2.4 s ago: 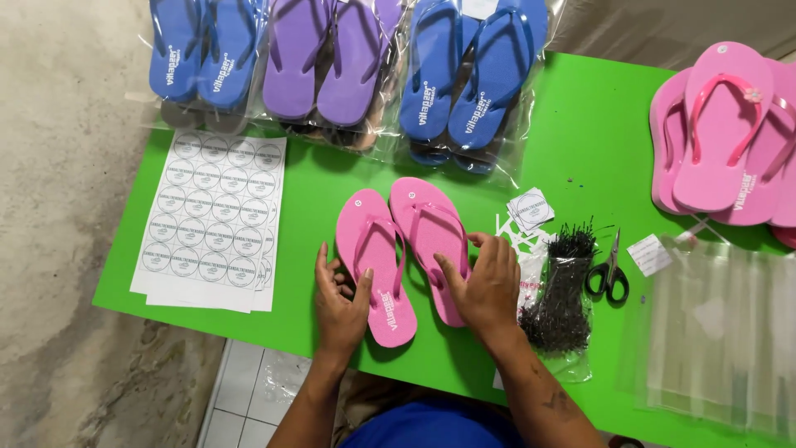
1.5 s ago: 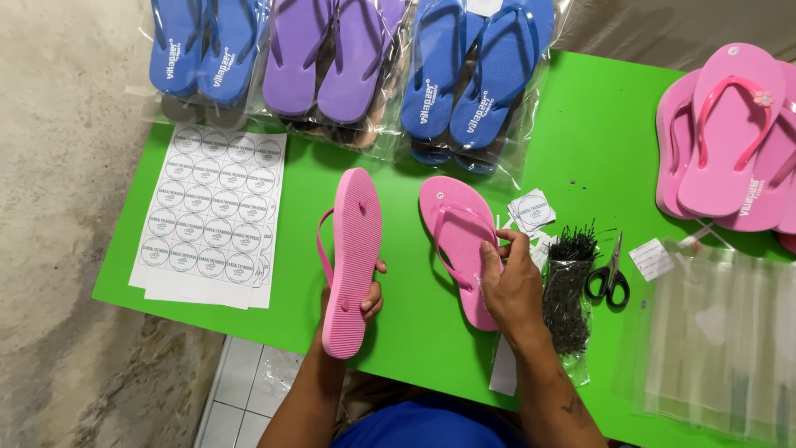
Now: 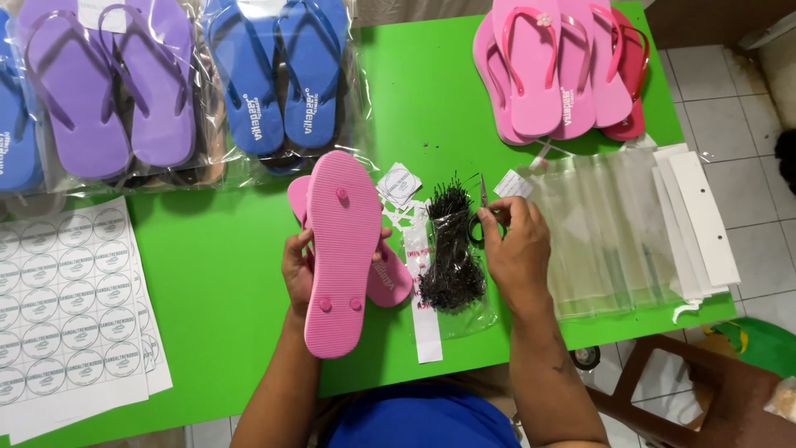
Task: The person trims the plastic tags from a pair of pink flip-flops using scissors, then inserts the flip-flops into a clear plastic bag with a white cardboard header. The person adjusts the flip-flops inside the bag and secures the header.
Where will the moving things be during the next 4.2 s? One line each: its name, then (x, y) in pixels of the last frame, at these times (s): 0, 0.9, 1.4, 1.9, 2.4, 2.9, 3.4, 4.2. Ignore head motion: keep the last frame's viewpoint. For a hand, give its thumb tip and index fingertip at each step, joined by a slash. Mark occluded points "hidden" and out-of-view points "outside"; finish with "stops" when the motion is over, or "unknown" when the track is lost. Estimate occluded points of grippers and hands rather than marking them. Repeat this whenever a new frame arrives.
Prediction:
pink flip-flop: (341, 253) (362, 255) (377, 262) (376, 268) (381, 269) (376, 266) (377, 262) (383, 265)
black-handled scissors: (485, 214) (507, 212) (435, 256) (438, 258) (458, 256) (459, 254) (432, 262) (464, 255)
left hand: (308, 224)/(346, 203) (335, 210)/(399, 212) (368, 236)/(387, 224) (368, 237)/(398, 221) (392, 248)/(401, 233) (365, 230)/(401, 223) (371, 251)/(394, 225) (376, 248)/(401, 220)
right hand: (481, 212)/(496, 212) (501, 225)/(518, 230) (434, 278)/(432, 289) (441, 276)/(450, 291) (465, 274)/(484, 282) (460, 278)/(472, 285) (432, 279)/(452, 279) (467, 273)/(481, 285)

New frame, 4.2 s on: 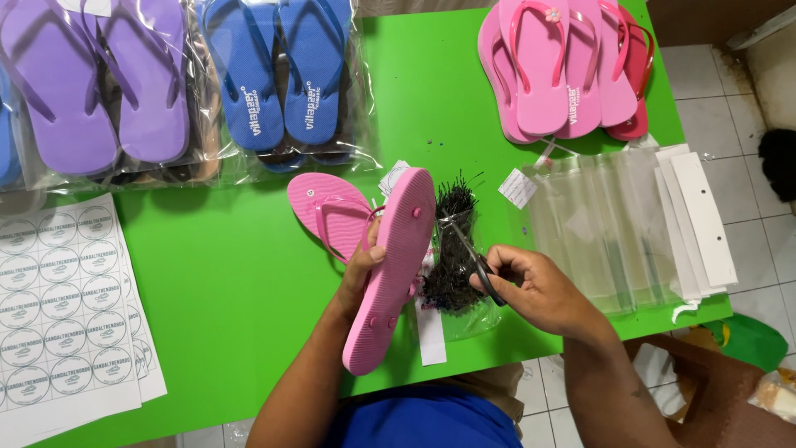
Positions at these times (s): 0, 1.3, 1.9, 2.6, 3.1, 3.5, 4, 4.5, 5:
pink flip-flop: (392, 269) (395, 266) (373, 244) (406, 205) (395, 203) (388, 209) (358, 205) (356, 207) (351, 209)
black-handled scissors: (475, 259) (425, 262) (424, 278) (443, 273) (461, 276) (493, 238) (453, 277) (446, 276) (490, 247)
left hand: (385, 252)/(409, 222) (382, 244)/(395, 211) (343, 229)/(385, 207) (377, 227)/(386, 240) (369, 227)/(378, 239) (401, 241)/(388, 231) (396, 235)/(378, 227) (394, 237)/(376, 227) (370, 231)/(354, 226)
right hand: (477, 277)/(491, 289) (421, 270)/(437, 278) (397, 304)/(418, 271) (429, 296)/(456, 290) (439, 295)/(460, 275) (461, 253)/(489, 228) (462, 307)/(480, 288) (455, 305)/(470, 296) (467, 260)/(483, 246)

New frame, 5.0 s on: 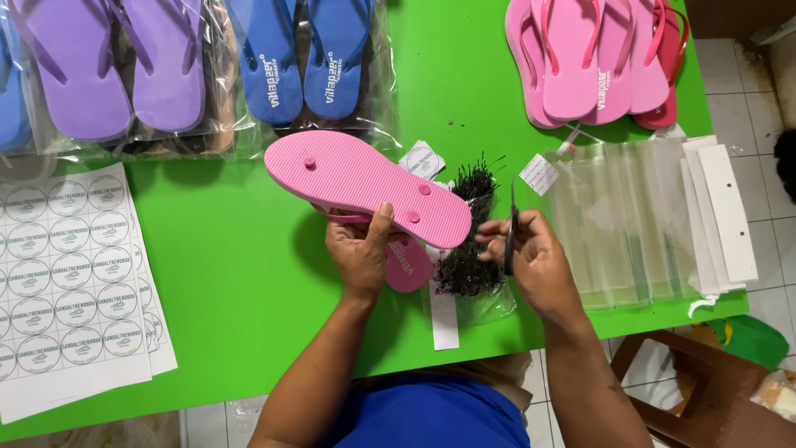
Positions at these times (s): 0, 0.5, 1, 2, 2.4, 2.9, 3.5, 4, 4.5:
pink flip-flop: (368, 185) (380, 194) (374, 217) (467, 213) (469, 217) (471, 220) (444, 252) (395, 156) (364, 178)
black-handled scissors: (511, 230) (479, 240) (488, 224) (552, 164) (544, 160) (557, 161) (547, 180) (493, 220) (472, 220)
left hand: (388, 209)/(371, 204) (377, 200)/(361, 179) (329, 210)/(427, 193) (449, 251)/(453, 242) (449, 251)/(453, 243) (455, 259)/(465, 225) (395, 220)/(450, 234) (413, 229)/(391, 185) (401, 201)/(380, 207)
right hand: (487, 242)/(503, 228) (448, 251)/(486, 230) (457, 221)/(482, 203) (518, 157)/(532, 162) (512, 154)/(524, 161) (508, 158)/(525, 161) (497, 187)/(519, 174) (447, 219)/(489, 202) (444, 223)/(459, 209)

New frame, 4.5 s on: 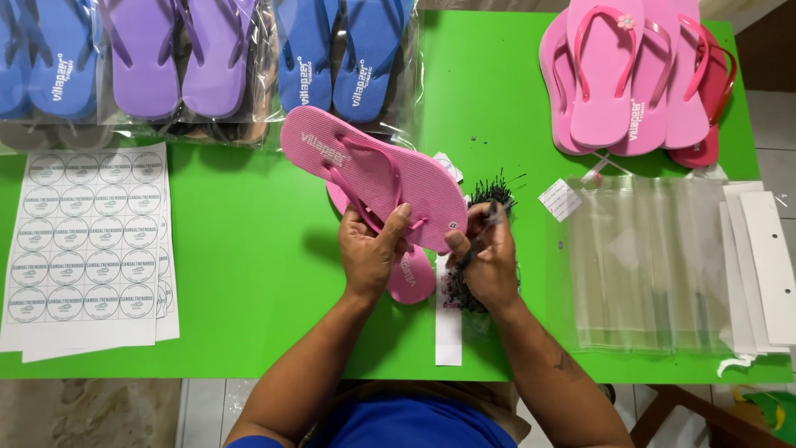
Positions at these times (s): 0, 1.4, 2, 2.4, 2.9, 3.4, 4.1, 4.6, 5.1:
pink flip-flop: (376, 179) (376, 193) (390, 197) (419, 206) (428, 212) (407, 200) (372, 200) (379, 200) (385, 195)
black-handled scissors: (479, 234) (476, 250) (482, 258) (489, 263) (491, 266) (497, 279) (554, 214) (523, 224) (505, 225)
left hand: (408, 204)/(387, 209) (417, 229)/(396, 197) (423, 228)/(408, 212) (440, 242)/(426, 226) (444, 245)/(432, 230) (438, 233)/(425, 216) (428, 229)/(415, 203) (416, 231)/(414, 209) (429, 223)/(427, 222)
right hand: (449, 233)/(467, 222) (502, 263)/(524, 255) (500, 271)/(527, 256) (520, 277)/(533, 248) (519, 270)/(537, 251) (510, 293)/(533, 273) (524, 192)/(517, 199) (475, 225)/(511, 214) (464, 225)/(504, 212)

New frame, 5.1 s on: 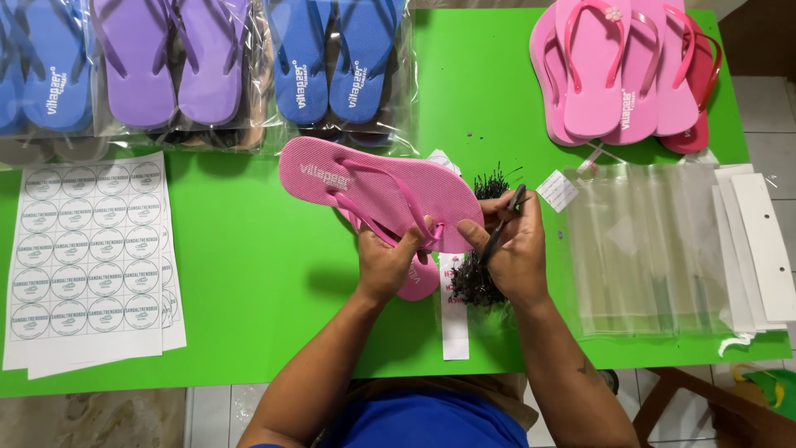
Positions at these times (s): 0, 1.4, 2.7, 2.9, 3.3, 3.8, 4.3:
pink flip-flop: (383, 195) (445, 184) (465, 191) (478, 198) (484, 206) (459, 191) (436, 253)
black-handled scissors: (504, 219) (480, 303) (488, 308) (494, 308) (500, 307) (543, 280) (540, 271)
left hand: (428, 221)/(426, 220) (439, 228)/(437, 185) (453, 239)/(456, 200) (460, 249)/(465, 207) (462, 255)/(467, 210) (446, 233)/(447, 192) (452, 255)/(451, 223)
right hand: (463, 221)/(502, 206) (489, 307)/(494, 369) (494, 313)/(514, 361) (496, 313)/(522, 350) (497, 319)/(544, 347) (601, 303)/(507, 337) (487, 273)/(521, 250)

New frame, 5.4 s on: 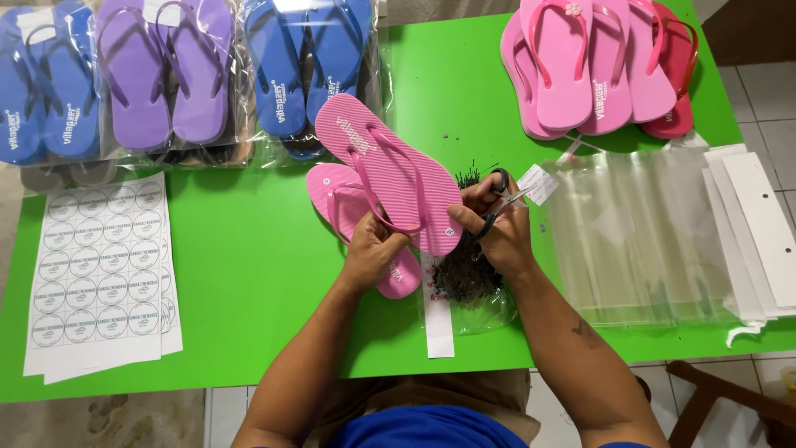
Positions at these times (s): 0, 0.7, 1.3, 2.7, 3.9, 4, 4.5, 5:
pink flip-flop: (391, 173) (398, 187) (399, 186) (388, 192) (388, 192) (386, 192) (393, 195) (392, 183)
black-handled scissors: (501, 204) (519, 197) (510, 211) (504, 209) (498, 216) (494, 215) (492, 220) (509, 212)
left hand: (413, 237)/(406, 216) (409, 240)/(400, 209) (414, 214)/(392, 215) (410, 254)/(412, 221) (406, 246)/(405, 245) (411, 245)/(409, 244) (406, 240)/(401, 246) (430, 279)/(423, 288)
right hand: (450, 208)/(479, 193) (470, 199)/(491, 189) (452, 215)/(484, 196) (457, 207)/(484, 199) (447, 215)/(478, 204) (442, 216)/(472, 204) (441, 218)/(472, 207) (455, 207)/(485, 199)

